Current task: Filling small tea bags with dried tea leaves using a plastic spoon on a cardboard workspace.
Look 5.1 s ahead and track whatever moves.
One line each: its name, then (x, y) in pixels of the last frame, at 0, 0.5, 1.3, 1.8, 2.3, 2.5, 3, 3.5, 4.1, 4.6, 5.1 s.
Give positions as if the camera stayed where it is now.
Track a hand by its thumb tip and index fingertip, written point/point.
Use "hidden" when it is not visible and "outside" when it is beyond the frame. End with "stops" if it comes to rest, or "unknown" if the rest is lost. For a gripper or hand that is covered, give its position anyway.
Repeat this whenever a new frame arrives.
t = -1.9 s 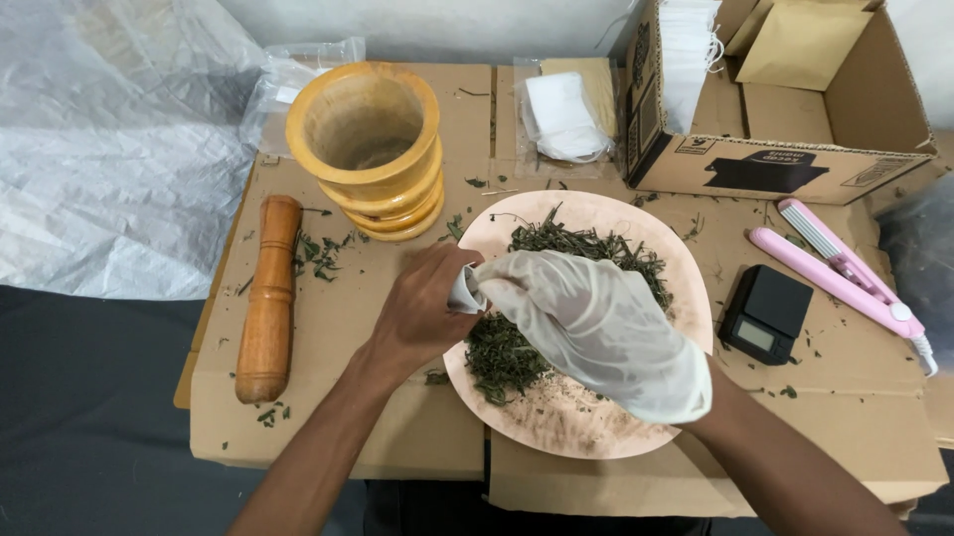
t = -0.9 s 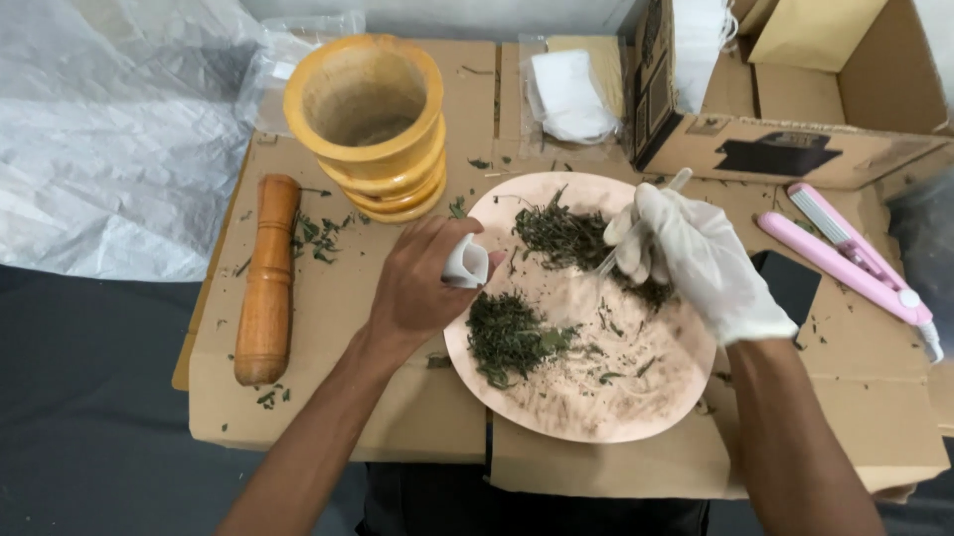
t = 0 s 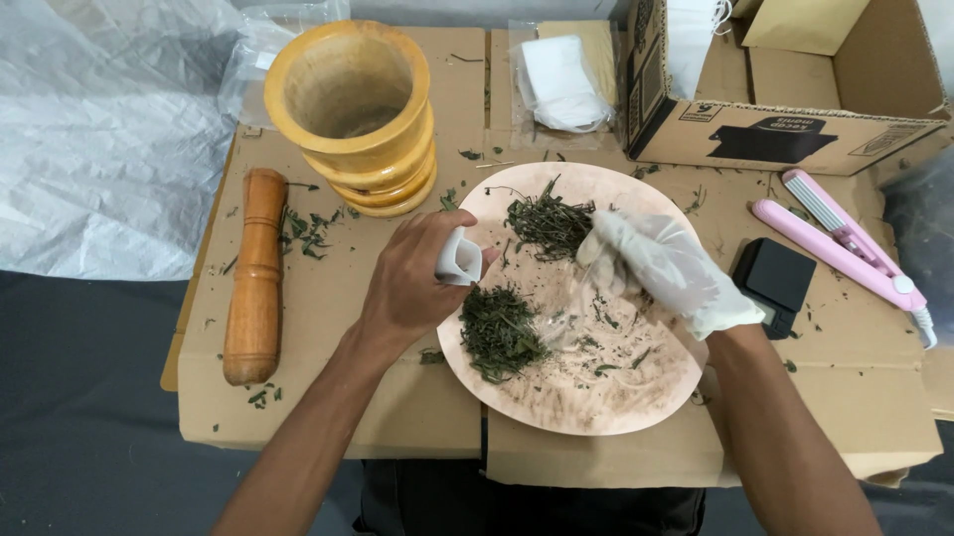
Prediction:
clear plastic spoon: (584, 284) (578, 278) (603, 277) (576, 289) (574, 289) (572, 292) (600, 248) (575, 218) (503, 235) (523, 232) (516, 247)
left hand: (499, 253)/(477, 220) (497, 253)/(477, 221) (496, 254)/(478, 221) (497, 257)/(481, 224) (496, 257)/(478, 227) (495, 257)/(477, 228) (494, 263)/(481, 236) (487, 272)/(476, 229) (478, 275)/(475, 224) (478, 264)/(471, 225) (481, 267)/(474, 230)
right hand: (598, 222)/(584, 253) (587, 220)/(573, 267) (611, 207)/(599, 251) (581, 244)/(565, 279) (591, 223)/(576, 253) (597, 218)/(581, 245) (641, 190)/(612, 225) (610, 171)/(573, 208) (514, 226)/(500, 236) (571, 223)/(547, 214) (531, 242)/(506, 246)

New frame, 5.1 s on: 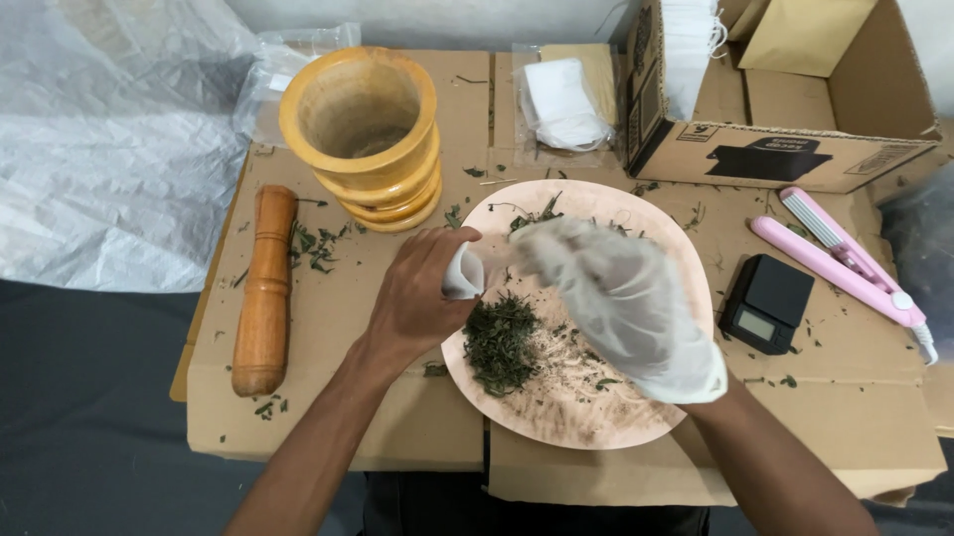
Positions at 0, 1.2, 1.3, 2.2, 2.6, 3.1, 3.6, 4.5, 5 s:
clear plastic spoon: (517, 259) (568, 292) (568, 292) (602, 246) (553, 243) (492, 273) (607, 256) (569, 298) (564, 298)
right hand: (532, 254)/(508, 258) (589, 253)/(567, 281) (593, 250)/(572, 280) (637, 204)/(600, 237) (574, 208)/(551, 243) (500, 280)/(496, 275) (620, 216)/(596, 249) (579, 256)/(561, 280) (577, 241)/(565, 283)

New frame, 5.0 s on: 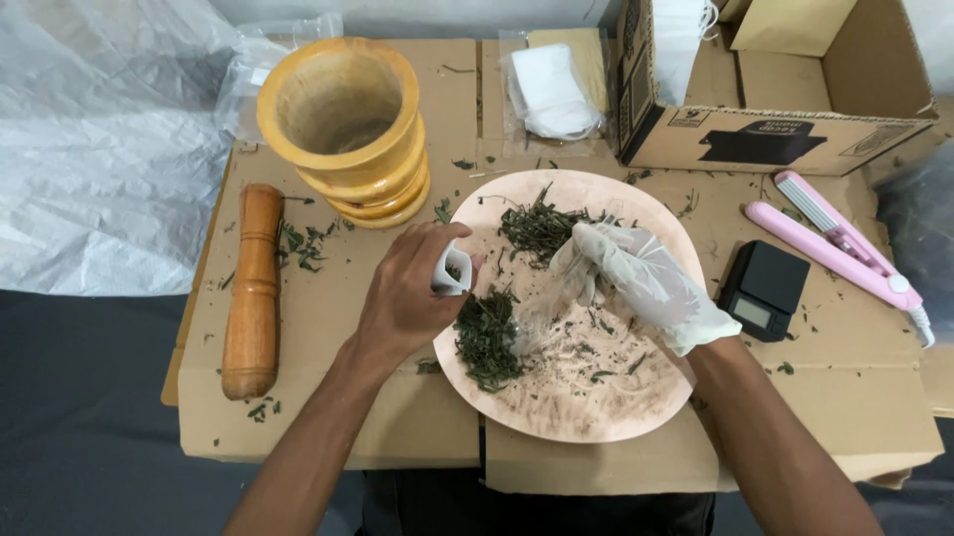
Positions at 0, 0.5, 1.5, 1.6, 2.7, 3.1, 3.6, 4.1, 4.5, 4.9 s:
small white tea bag: (452, 270) (452, 271) (445, 270) (443, 269) (511, 284) (510, 293) (515, 294) (513, 310) (509, 306) (509, 301)
clear plastic spoon: (560, 289) (587, 226) (597, 292) (590, 292) (606, 269) (611, 291) (594, 293) (591, 309) (593, 304) (599, 300)
left hand: (485, 258)/(470, 230) (486, 263)/(472, 230) (476, 261)/(464, 233) (477, 261)/(463, 234) (519, 303)/(536, 207) (510, 303)/(525, 254) (515, 302)/(530, 248) (510, 313)/(529, 261) (506, 303)/(525, 249) (511, 297)/(529, 241)
right hand: (572, 231)/(561, 274) (612, 182)/(576, 220) (602, 281)/(581, 280) (606, 294)/(586, 283) (652, 280)/(626, 269) (653, 294)/(628, 284) (639, 300)/(619, 291) (624, 306)/(607, 291) (623, 306)/(606, 299) (623, 300)/(605, 289)

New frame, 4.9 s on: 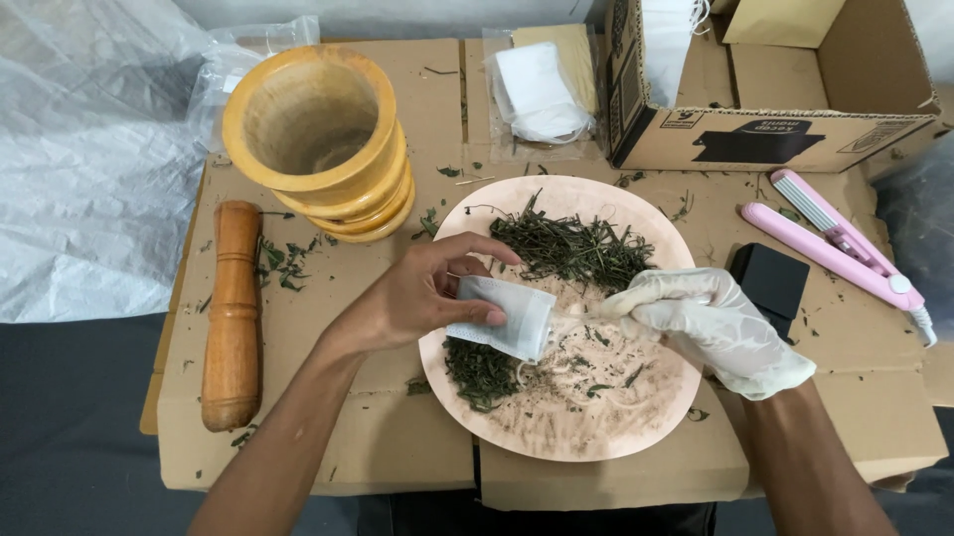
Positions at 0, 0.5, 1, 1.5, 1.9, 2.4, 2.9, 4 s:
clear plastic spoon: (596, 313) (602, 318) (596, 320) (615, 317) (603, 317) (623, 316) (593, 317) (615, 319)
left hand: (505, 314)/(521, 252) (499, 322)/(516, 266) (501, 329)/(517, 279) (496, 317)/(509, 274) (499, 320)/(513, 277) (492, 316)/(505, 272) (494, 319)/(510, 262) (496, 318)/(511, 274)
right hand: (621, 312)/(602, 301) (639, 308)/(617, 304) (641, 317)/(616, 309) (653, 314)/(628, 303) (638, 317)/(615, 306) (662, 316)/(639, 306) (625, 320)/(597, 311) (659, 321)/(630, 314)

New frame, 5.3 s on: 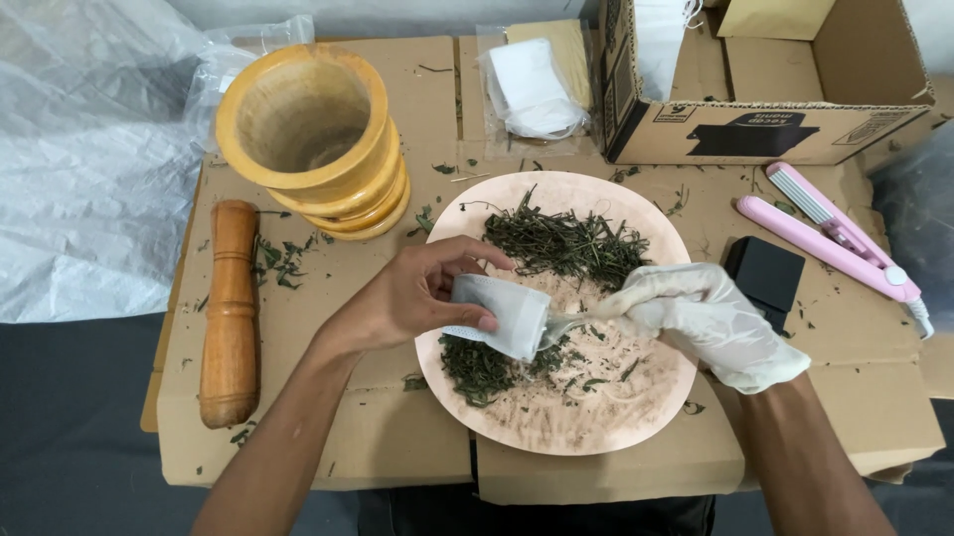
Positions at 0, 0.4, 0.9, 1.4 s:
clear plastic spoon: (593, 314) (602, 313) (627, 314) (599, 315)
right hand: (620, 314)/(597, 311) (632, 317)/(619, 311) (674, 315)/(654, 318) (635, 320)/(610, 311)

